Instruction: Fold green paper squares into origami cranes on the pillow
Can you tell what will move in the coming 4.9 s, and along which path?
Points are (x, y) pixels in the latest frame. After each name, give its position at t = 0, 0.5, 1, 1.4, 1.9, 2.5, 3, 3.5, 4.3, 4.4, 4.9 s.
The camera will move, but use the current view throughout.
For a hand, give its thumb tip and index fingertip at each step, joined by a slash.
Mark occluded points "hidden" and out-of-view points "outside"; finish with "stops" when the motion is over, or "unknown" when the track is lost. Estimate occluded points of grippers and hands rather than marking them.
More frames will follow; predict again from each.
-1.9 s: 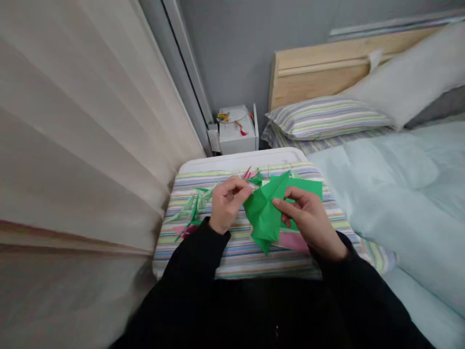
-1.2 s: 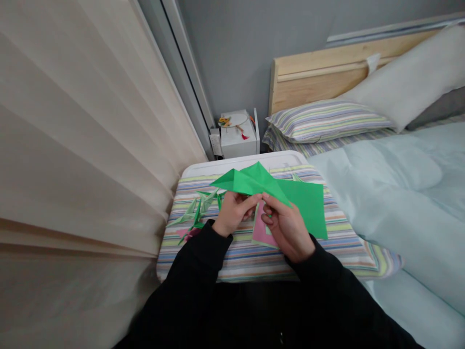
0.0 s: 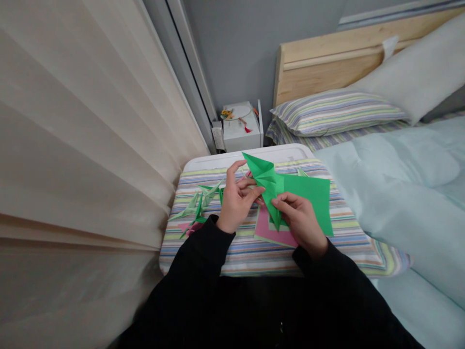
partly folded green origami paper: (269, 186) (270, 188) (270, 188) (270, 186) (263, 185) (257, 184) (253, 183) (251, 181) (254, 180) (254, 181) (262, 184)
left hand: (267, 188)/(249, 166) (268, 190)/(260, 197) (269, 191)/(257, 200) (269, 191)/(253, 186) (274, 193)/(265, 197) (265, 186)/(257, 194) (265, 186)/(255, 191) (262, 186)/(252, 191) (266, 186)/(257, 188) (267, 188)/(258, 191) (271, 193)/(260, 198)
right hand: (271, 200)/(275, 205) (271, 202)/(276, 209) (271, 202)/(276, 208) (270, 199)/(277, 207) (264, 199)/(271, 206) (261, 201)/(262, 203) (262, 200)/(266, 209) (261, 204)/(265, 210) (263, 201)/(268, 210) (263, 201)/(267, 207) (267, 197)/(267, 200)

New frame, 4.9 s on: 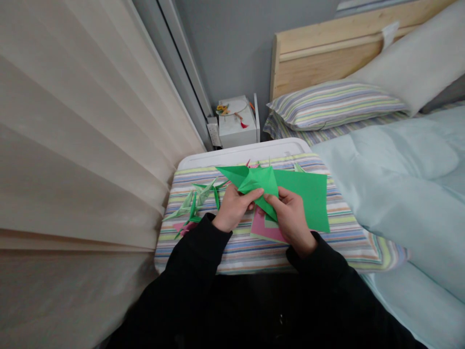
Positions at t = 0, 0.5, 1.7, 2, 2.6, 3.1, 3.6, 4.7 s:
partly folded green origami paper: (257, 181) (249, 178) (228, 170) (259, 184) (272, 185) (280, 194) (278, 199) (282, 194)
left hand: (267, 190)/(256, 195) (260, 185)/(250, 192) (242, 173)/(231, 181) (268, 191)/(259, 195) (253, 179)/(242, 167) (263, 188)/(255, 179) (265, 196)/(260, 184) (270, 200)/(267, 183)
right hand: (263, 194)/(263, 198) (261, 197)/(266, 203) (271, 197)/(272, 203) (274, 188)/(284, 181) (292, 196)/(302, 184) (307, 196)/(314, 182) (301, 209)/(304, 192) (298, 201)/(305, 199)

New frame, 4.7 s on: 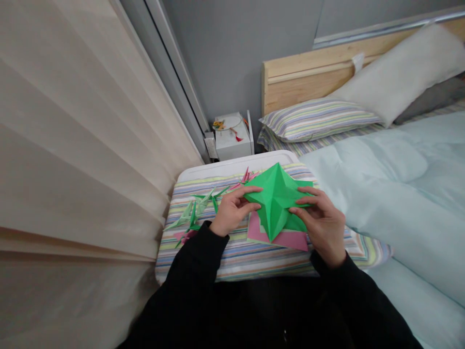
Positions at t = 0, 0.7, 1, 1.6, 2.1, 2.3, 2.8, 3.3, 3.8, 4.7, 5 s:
partly folded green origami paper: (275, 201) (275, 198) (273, 193) (270, 194) (273, 205) (275, 205) (278, 207) (276, 211) (274, 215) stops
left hand: (264, 206)/(261, 191) (262, 205)/(249, 171) (258, 200)/(244, 170) (257, 196)/(256, 189) (253, 196)/(255, 196) (252, 198)/(257, 202) (248, 207)/(260, 210) (248, 209)/(260, 212) (256, 212)/(265, 214) (267, 219)/(270, 209) (273, 222)/(270, 206)
right hand: (290, 206)/(296, 204) (292, 204)/(296, 197) (291, 204)/(291, 200) (292, 205)/(292, 200) (310, 205)/(301, 204) (313, 206)/(302, 205) (299, 214)/(302, 188) (287, 213)/(289, 205) (279, 223)/(278, 210) (280, 225)/(274, 213) (277, 221)/(274, 207)

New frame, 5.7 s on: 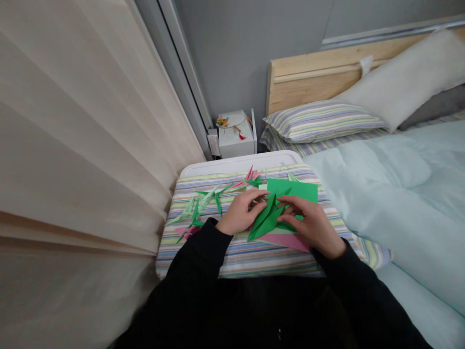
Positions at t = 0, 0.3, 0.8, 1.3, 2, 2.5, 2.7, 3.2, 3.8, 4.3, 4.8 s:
partly folded green origami paper: (269, 217) (268, 216) (271, 210) (276, 210) (267, 203) (264, 199) (264, 199) (266, 205) stops
left hand: (266, 204)/(273, 197) (272, 211)/(272, 202) (267, 205)/(267, 183) (271, 212)/(264, 199) (273, 216)/(267, 201) (269, 205)/(263, 202) (272, 207)/(268, 203) (267, 200)/(267, 196) (266, 200)/(258, 203) (268, 204)/(263, 202) (269, 205)/(261, 203)
right hand: (278, 215)/(275, 203) (276, 214)/(274, 209) (280, 211)/(282, 209) (291, 196)/(297, 189) (270, 211)/(278, 192) (269, 209)/(279, 189) (271, 208)/(277, 190) (270, 205)/(272, 205) (270, 205)/(272, 203) (270, 202)/(274, 201) (270, 199)/(274, 201)

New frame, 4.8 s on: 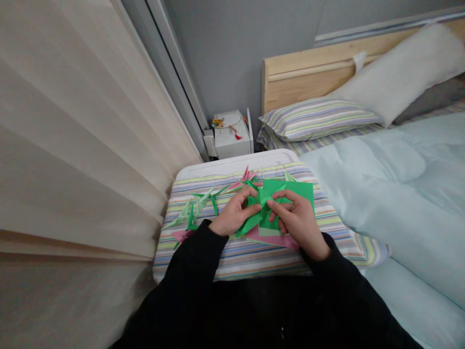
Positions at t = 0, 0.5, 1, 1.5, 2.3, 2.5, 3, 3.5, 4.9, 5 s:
partly folded green origami paper: (262, 207) (262, 209) (261, 211) (259, 211) (259, 213) (260, 213) (258, 214) (252, 212) (272, 202) (271, 202)
left hand: (265, 206)/(257, 204) (266, 206)/(257, 206) (266, 208)/(260, 209) (262, 202)/(259, 204) (263, 202)/(260, 204) (265, 204)/(260, 205) (264, 203)/(258, 204) (261, 198)/(254, 201) (264, 208)/(268, 193) (262, 206)/(266, 193)
right hand: (266, 199)/(271, 201) (266, 200)/(271, 202) (265, 205)/(268, 206) (266, 206)/(267, 205) (264, 205)/(269, 212) (266, 201)/(269, 207) (263, 204)/(263, 206) (255, 207)/(260, 208) (273, 204)/(279, 207) (276, 206)/(288, 195)

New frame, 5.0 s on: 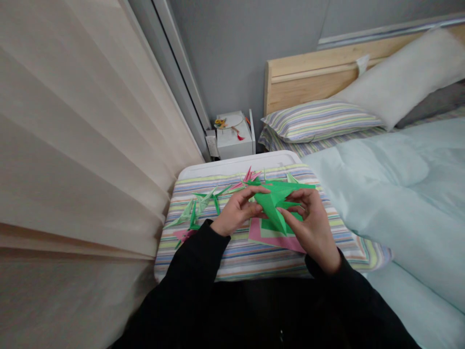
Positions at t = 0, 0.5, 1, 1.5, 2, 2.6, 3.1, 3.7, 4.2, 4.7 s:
partly folded green origami paper: (274, 204) (272, 214) (271, 211) (271, 217) (270, 223) (274, 220) (274, 222) (275, 213) (268, 204) (268, 204)
left hand: (265, 207)/(269, 194) (267, 210)/(274, 189) (266, 207)/(257, 202) (267, 209)/(264, 204) (267, 205)/(266, 205) (272, 214)/(276, 213) (270, 211)/(274, 210) (266, 202)/(264, 208) (266, 205)/(264, 206) (267, 204)/(259, 195)
right hand: (279, 208)/(291, 196) (277, 212)/(270, 204) (285, 212)/(270, 205) (284, 216)/(268, 212) (278, 219)/(272, 217) (274, 206)/(272, 198) (277, 205)/(277, 202) (290, 193)/(291, 192) (297, 209)/(273, 204) (268, 216)/(269, 212)

